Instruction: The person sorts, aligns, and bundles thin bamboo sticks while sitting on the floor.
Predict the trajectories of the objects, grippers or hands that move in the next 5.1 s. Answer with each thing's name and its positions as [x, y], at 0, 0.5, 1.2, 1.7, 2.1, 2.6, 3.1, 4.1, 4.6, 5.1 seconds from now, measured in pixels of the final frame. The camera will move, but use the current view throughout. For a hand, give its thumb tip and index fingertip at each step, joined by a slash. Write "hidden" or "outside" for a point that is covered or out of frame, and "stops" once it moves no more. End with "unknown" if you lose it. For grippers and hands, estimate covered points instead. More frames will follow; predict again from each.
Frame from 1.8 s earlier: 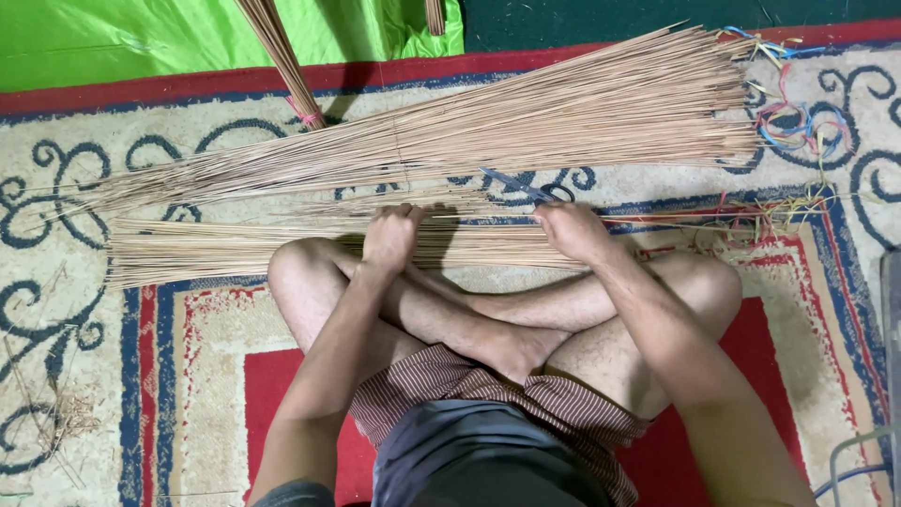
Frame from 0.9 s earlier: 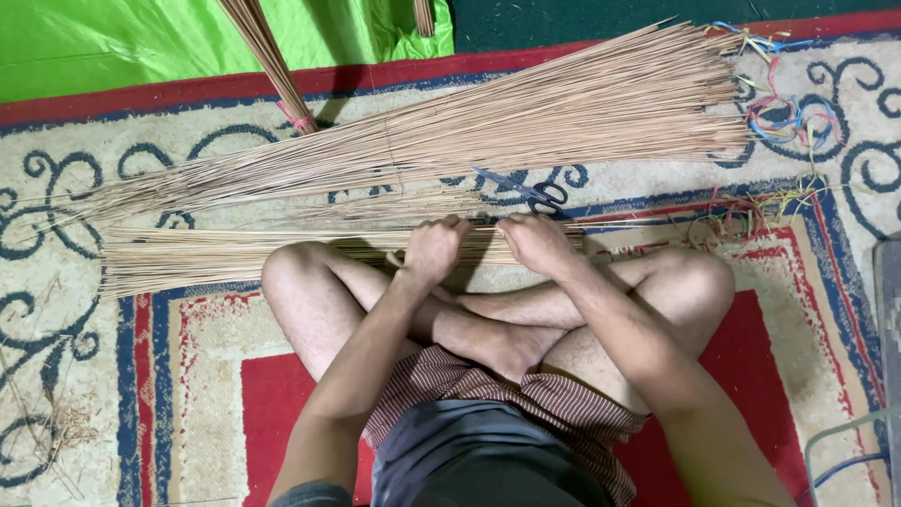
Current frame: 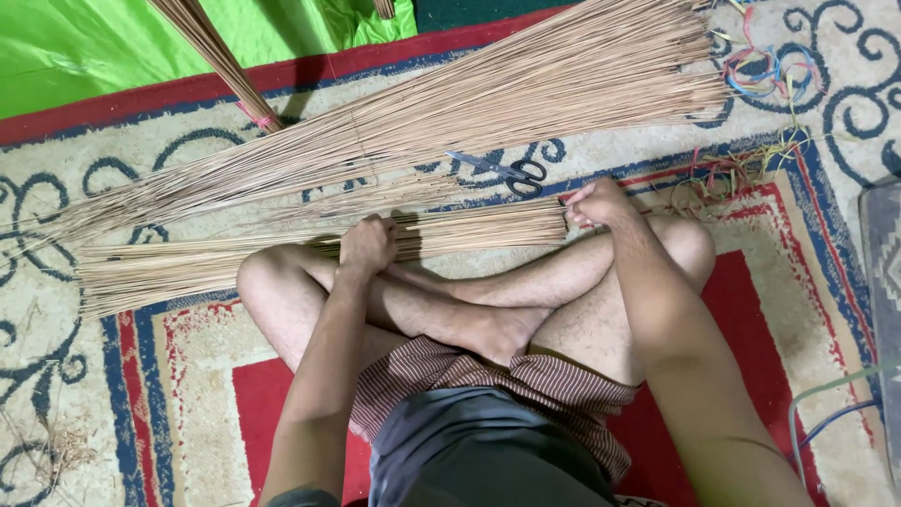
left hand: [391, 238]/[390, 236] [384, 238]/[382, 234] [390, 239]/[378, 228] [392, 225]/[378, 217] [389, 210]/[375, 194] [422, 197]/[411, 181] [435, 228]/[415, 206] [389, 218]/[373, 188] [375, 212]/[377, 186] [371, 212]/[375, 194]
right hand: [575, 210]/[568, 205] [570, 220]/[566, 218] [569, 217]/[565, 216] [571, 203]/[573, 205] [491, 227]/[490, 223] [434, 202]/[425, 188] [462, 216]/[455, 212] [528, 194]/[521, 180] [513, 203]/[518, 186] [508, 205]/[512, 188]

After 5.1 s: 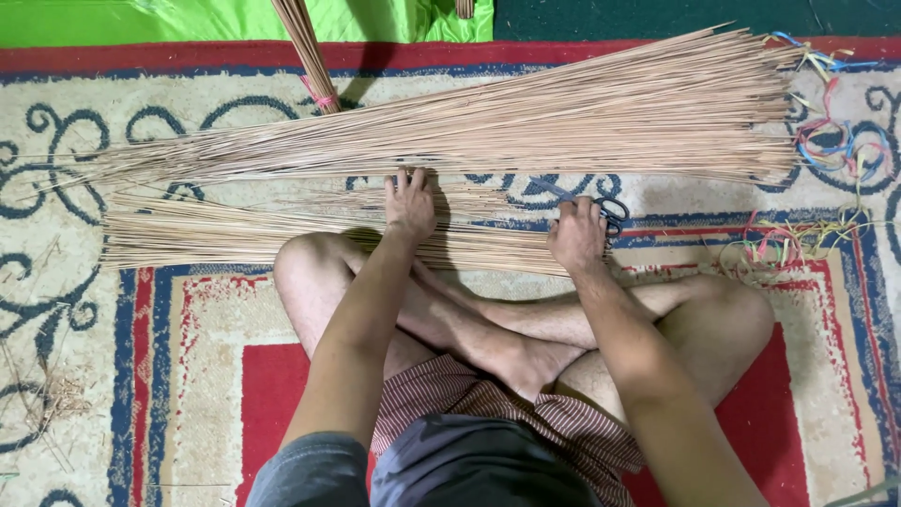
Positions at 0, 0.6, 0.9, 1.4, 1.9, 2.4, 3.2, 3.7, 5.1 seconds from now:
few long thin bamboo sticks: hidden [480, 199] [488, 211] [516, 215] [521, 223] [512, 194] [498, 221] [510, 236] [348, 237]
left hand: [418, 207]/[424, 189] [437, 235]/[451, 206] [445, 242]/[450, 221] [495, 235]/[493, 232] [532, 252]/[511, 232] [508, 215]/[493, 193] [487, 237]/[483, 225] [489, 254]/[495, 242] [464, 254]/[467, 249]
right hand: [555, 225]/[563, 209] [516, 203]/[514, 195] [526, 215]/[525, 213] [527, 230]/[523, 228] [528, 230]/[523, 227] [512, 209]/[517, 210] [505, 230]/[502, 225] [515, 244]/[519, 242] [577, 257]/[577, 254]

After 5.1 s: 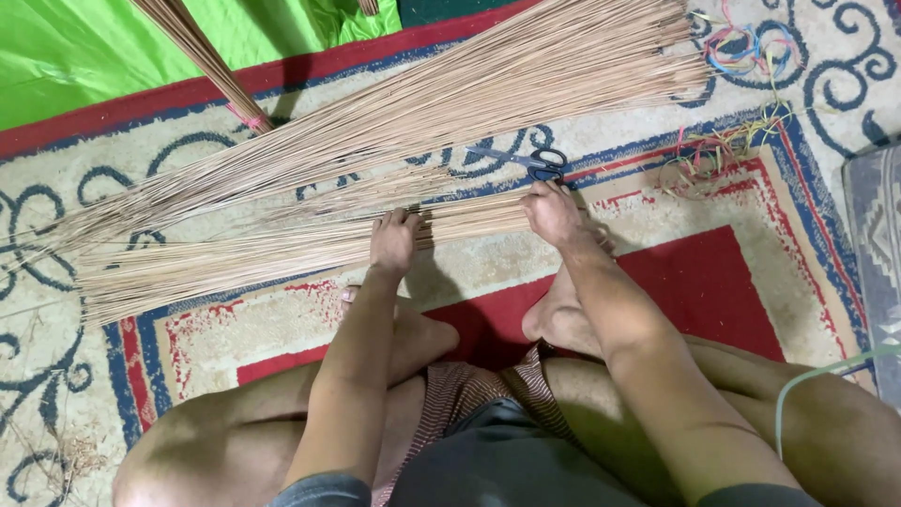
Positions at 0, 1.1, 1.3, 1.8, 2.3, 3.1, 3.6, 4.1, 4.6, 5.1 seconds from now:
few long thin bamboo sticks: [303, 239] [281, 236] [280, 230] [281, 248] [288, 271] [331, 231] [388, 221] [426, 213] [454, 208] [470, 202]
left hand: [416, 230]/[419, 225] [444, 208]/[440, 212] [437, 204]/[432, 210] [429, 205]/[433, 213] [436, 207]/[437, 218] [441, 214]/[439, 215] [436, 215]/[437, 216] [439, 222]/[448, 218] [428, 222]/[445, 217] [413, 223]/[425, 217]
right hand: [524, 209]/[523, 206] [524, 197]/[529, 184] [524, 192]/[527, 182] [515, 173]/[525, 148] [516, 166]/[536, 146] [489, 201]/[483, 203] [473, 210]/[473, 209] [473, 217]/[473, 216] [476, 214]/[475, 216] [494, 207]/[489, 209]

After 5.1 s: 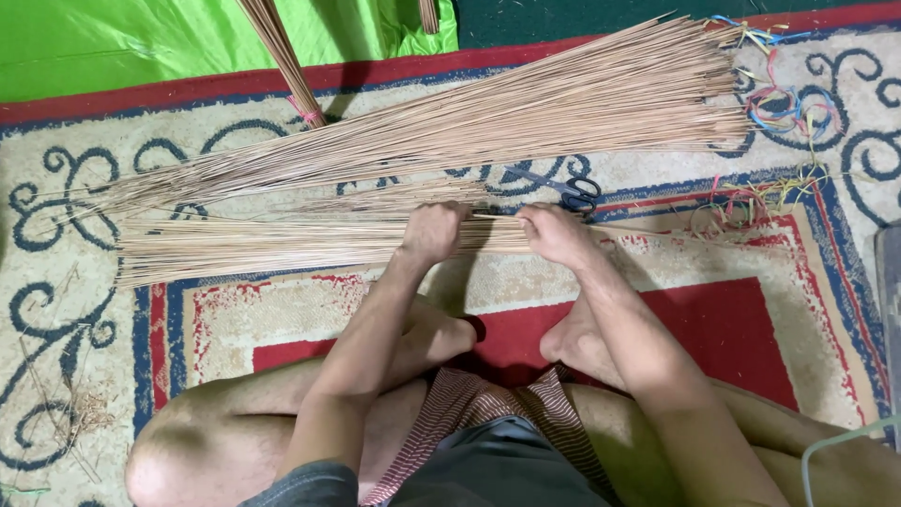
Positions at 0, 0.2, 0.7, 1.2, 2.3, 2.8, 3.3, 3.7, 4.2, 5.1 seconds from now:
black-handled scissors: [559, 186] [559, 186] [559, 186] [559, 186] [556, 178] [521, 160] [463, 185] [464, 187] [466, 187] [457, 194]
few long thin bamboo sticks: [504, 217] [541, 233] [573, 239] [616, 258] [596, 276] [588, 270] [576, 264] stops
left hand: [445, 229]/[457, 225] [460, 238]/[470, 235] [464, 237]/[477, 234] [467, 218]/[472, 204] [424, 211]/[420, 198] [439, 213]/[438, 198] [448, 216]/[448, 214] [450, 214]/[450, 208] [451, 215]/[445, 204] [459, 220]/[455, 211]
right hand: [527, 225]/[522, 226] [511, 237]/[505, 239] [505, 234]/[500, 239] [517, 231]/[507, 232] [579, 197]/[586, 185] [544, 192]/[560, 168] [485, 217]/[512, 195] [490, 202]/[509, 186] [488, 207]/[514, 188] [480, 208]/[494, 179]

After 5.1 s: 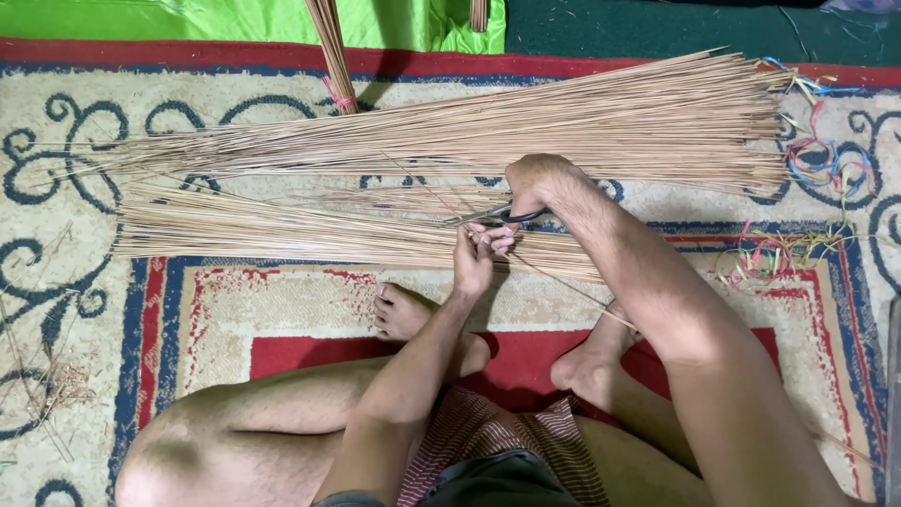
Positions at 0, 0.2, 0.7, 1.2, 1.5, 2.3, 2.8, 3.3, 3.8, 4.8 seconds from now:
black-handled scissors: [496, 215] [493, 218] [492, 219] [490, 221] [505, 208] [572, 196] stops
few long thin bamboo sticks: [594, 301] [594, 303] [595, 304] [599, 301] [633, 324] [659, 325] [645, 269] [656, 258] [614, 231] [441, 232]
left hand: [484, 236]/[482, 226] [483, 237]/[481, 228] [483, 240]/[480, 232] [485, 240]/[481, 233] [483, 239]/[480, 232] [456, 227]/[450, 222] [403, 195]/[394, 189] [482, 247]/[496, 235] [432, 229]/[431, 221] [496, 243]/[492, 244]
right hand: [514, 231]/[530, 202] [509, 235]/[525, 206] [515, 224]/[522, 209] [514, 224]/[518, 210] [527, 221]/[536, 197] [569, 216]/[567, 213] [560, 244]/[555, 253] [531, 246]/[524, 244] [571, 232]/[568, 230] [529, 249]/[522, 246]

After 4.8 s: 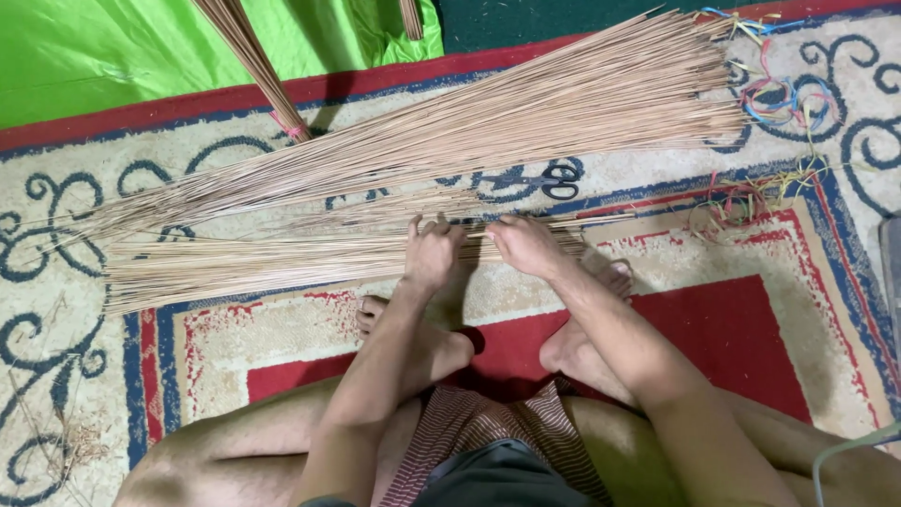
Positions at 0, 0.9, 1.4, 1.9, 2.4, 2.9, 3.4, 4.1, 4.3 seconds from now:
few long thin bamboo sticks: [408, 239] [355, 239] [355, 238] [354, 237] [353, 237] hidden hidden hidden hidden
left hand: [461, 240]/[459, 241] [439, 235]/[434, 235] [441, 240]/[436, 242] [437, 242]/[429, 236] [435, 245]/[426, 237] [425, 228]/[419, 222] [417, 198]/[408, 186] [415, 198]/[406, 194] [414, 199]/[405, 194]
right hand: [498, 240]/[492, 238] [588, 231]/[588, 227] [590, 232]/[592, 227] [593, 231]/[591, 223] [588, 231]/[588, 224] [567, 212]/[566, 207] [495, 192]/[486, 176] [491, 196]/[488, 181] [492, 199]/[489, 184]

